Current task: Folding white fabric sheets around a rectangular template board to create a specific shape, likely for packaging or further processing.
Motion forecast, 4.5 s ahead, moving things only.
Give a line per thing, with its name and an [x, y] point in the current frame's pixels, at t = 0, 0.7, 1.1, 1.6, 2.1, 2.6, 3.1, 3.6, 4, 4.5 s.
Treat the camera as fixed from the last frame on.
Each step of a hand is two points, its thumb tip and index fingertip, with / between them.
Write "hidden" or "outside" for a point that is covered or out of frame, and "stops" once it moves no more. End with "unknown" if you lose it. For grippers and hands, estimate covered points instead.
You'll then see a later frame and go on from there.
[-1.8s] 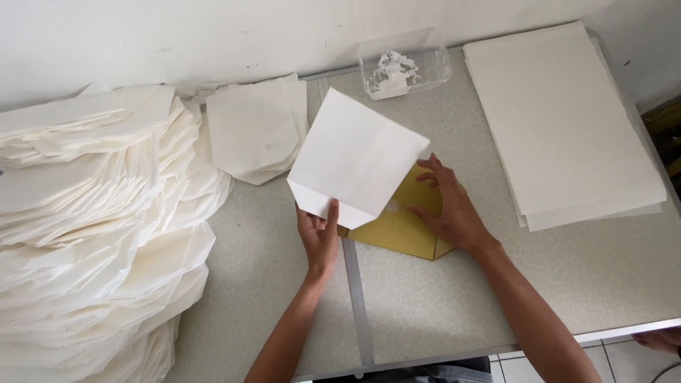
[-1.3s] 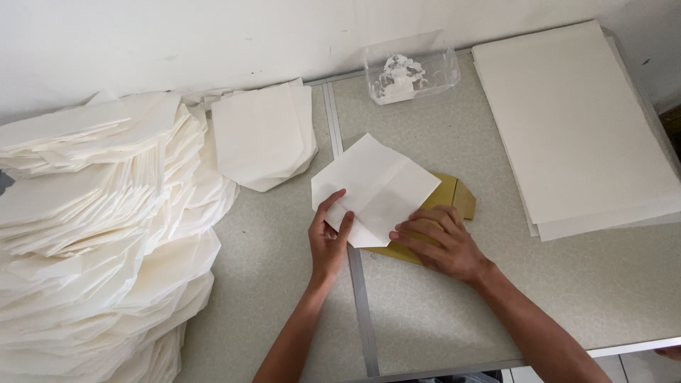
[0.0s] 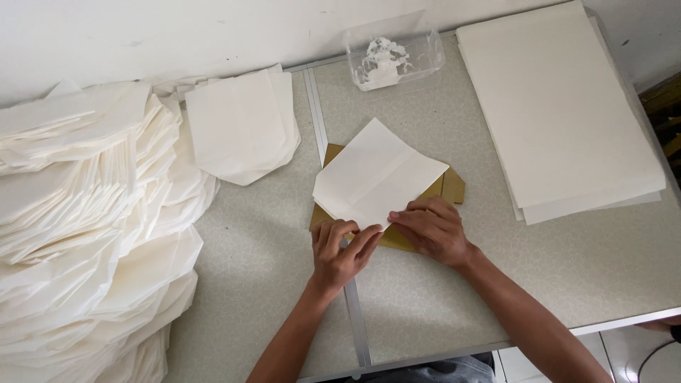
right hand: [397, 218]/[392, 218] [393, 226]/[388, 230] stops

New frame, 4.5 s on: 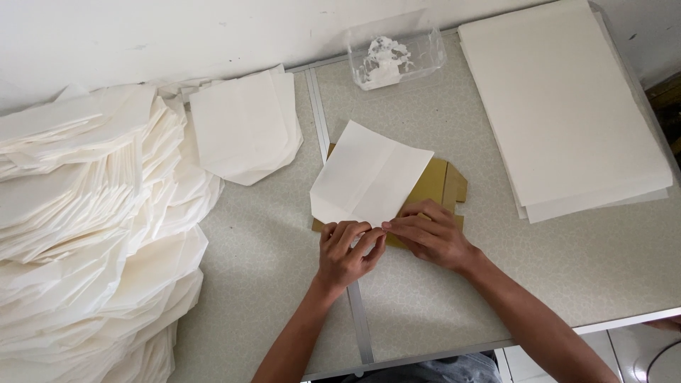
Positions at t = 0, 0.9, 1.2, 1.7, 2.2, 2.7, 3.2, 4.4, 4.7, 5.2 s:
folded white paper bag: [367, 178] [354, 194] [355, 195] [358, 197] [354, 194] [354, 191] [355, 199] [357, 186] [360, 188] [362, 198]
left hand: [381, 231]/[384, 231] [377, 241]/[379, 244] [377, 243]/[377, 244] [372, 246]/[372, 248] [373, 238]/[374, 237] [379, 236]/[381, 237] [374, 247]/[373, 248] [380, 232]/[382, 233] [382, 237]/[383, 240] [375, 246]/[376, 246]
right hand: [393, 226]/[385, 229] [396, 221]/[390, 218] [400, 214]/[393, 211] [426, 180]/[424, 174] [431, 188]/[433, 169] [393, 226]/[388, 230] [409, 197]/[408, 198] [392, 225]/[386, 227] [389, 236]/[383, 236] [414, 196]/[421, 168]

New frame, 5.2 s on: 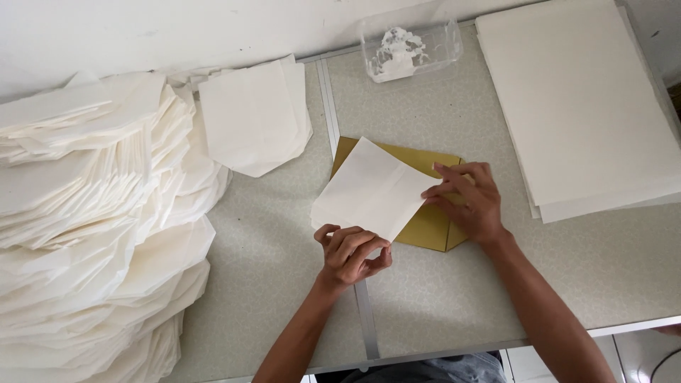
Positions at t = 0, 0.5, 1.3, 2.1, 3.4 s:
folded white paper bag: [373, 194] [376, 171] [389, 169] [350, 179] [352, 179]
left hand: [386, 243]/[387, 243] [382, 223]/[389, 224] [389, 225]/[393, 221] [399, 228]/[410, 215] [423, 237]/[407, 213]
right hand: [427, 193]/[435, 165] [436, 192]/[430, 186] [398, 226]/[392, 220] [413, 201]/[404, 183] [419, 192]/[412, 177]

